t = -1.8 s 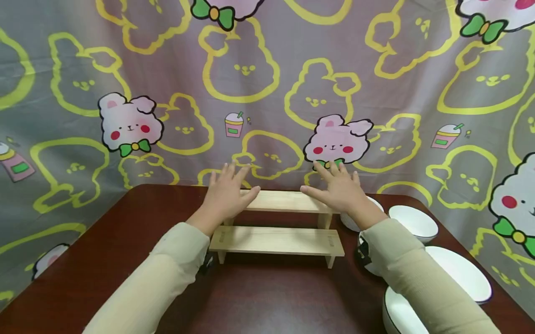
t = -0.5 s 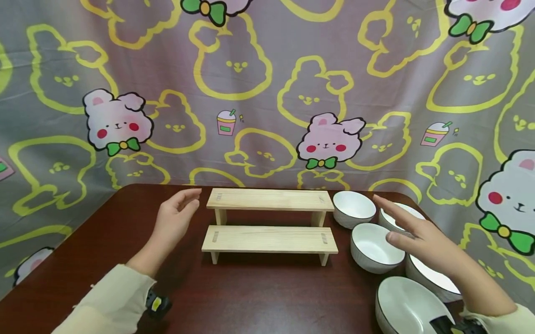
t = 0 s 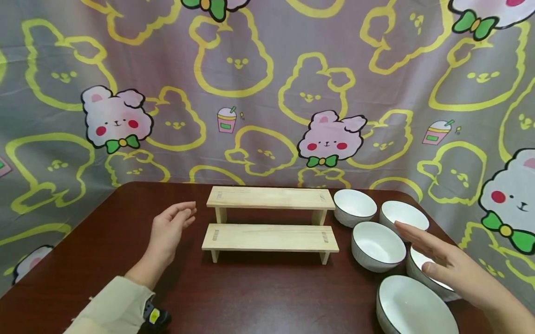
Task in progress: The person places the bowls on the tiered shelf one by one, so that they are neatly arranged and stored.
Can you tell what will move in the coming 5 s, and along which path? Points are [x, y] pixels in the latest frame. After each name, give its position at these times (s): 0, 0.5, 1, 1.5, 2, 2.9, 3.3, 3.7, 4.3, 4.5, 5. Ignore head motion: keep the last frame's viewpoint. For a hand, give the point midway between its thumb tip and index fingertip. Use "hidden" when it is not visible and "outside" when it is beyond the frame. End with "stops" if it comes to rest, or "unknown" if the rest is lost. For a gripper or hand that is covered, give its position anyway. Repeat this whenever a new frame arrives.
white bowl with dark rim: [415, 309] [415, 309] [415, 309] [415, 309] [415, 309] [413, 300] [405, 285] [399, 260] [385, 233] [379, 227] [356, 220]
left hand: [191, 206] [197, 220] [202, 226] [206, 229] stops
right hand: [405, 242] [417, 266] [411, 288] [406, 302] [404, 311] [405, 301] [400, 281] [396, 259] [383, 231] [376, 223] [354, 211]

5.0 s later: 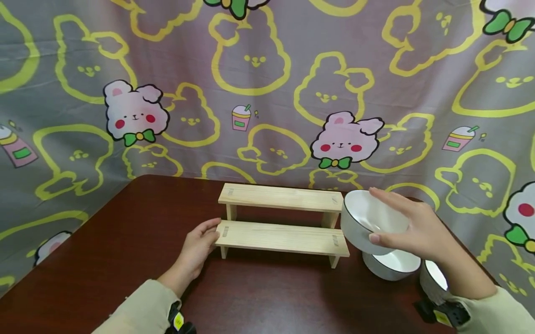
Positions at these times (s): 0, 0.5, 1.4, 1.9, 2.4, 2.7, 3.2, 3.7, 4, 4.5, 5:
white bowl with dark rim: [374, 222] [356, 211] [312, 196] [289, 194] [273, 189] [263, 185] [247, 182] [241, 180] [236, 180] stops
right hand: [370, 214] [350, 201] [307, 185] [283, 184] [266, 180] [257, 175] [240, 173] [233, 170] [229, 169] [224, 172] [226, 164]

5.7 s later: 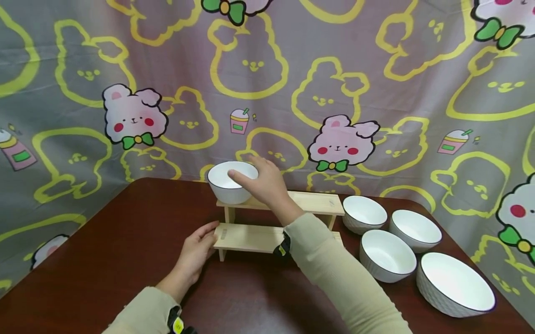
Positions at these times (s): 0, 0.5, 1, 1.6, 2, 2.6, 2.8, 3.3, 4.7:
right hand: [237, 164] [260, 168] [284, 175] [310, 186] [330, 192] [366, 206] [372, 212] [378, 228] [369, 243]

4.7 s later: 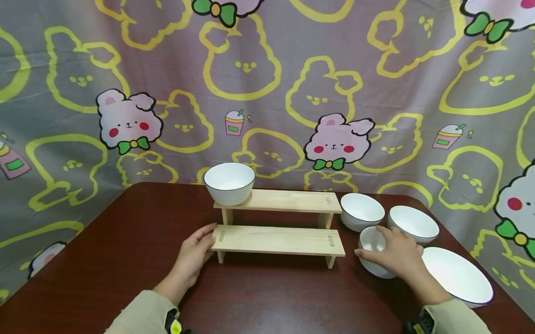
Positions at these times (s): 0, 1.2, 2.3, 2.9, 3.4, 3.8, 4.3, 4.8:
white bowl with dark rim: [384, 251] [382, 242] [364, 208] [342, 199] [326, 196] [312, 194] [294, 191] [282, 188]
right hand: [367, 241] [369, 228] [350, 191] [330, 182] [312, 182] [298, 181] [281, 179] [267, 176]

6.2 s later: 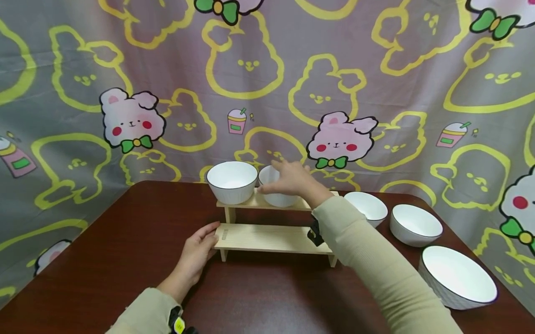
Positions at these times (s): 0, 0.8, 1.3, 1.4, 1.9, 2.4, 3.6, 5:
right hand: [264, 175] [282, 161] [310, 158] [316, 158] [345, 161] [362, 170] [359, 198] [356, 205]

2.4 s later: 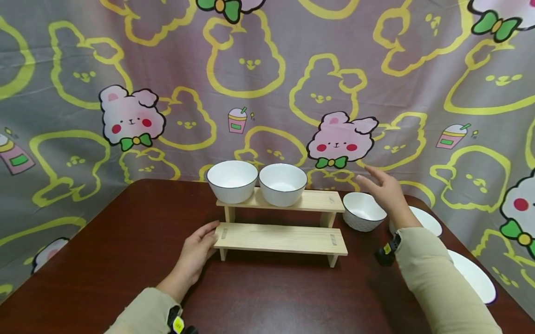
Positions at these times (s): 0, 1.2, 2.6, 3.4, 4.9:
white bowl with dark rim: [364, 212] [364, 211] [363, 211] [368, 204] [355, 185]
right hand: [362, 171] [358, 198] [356, 205] [359, 195] [346, 175]

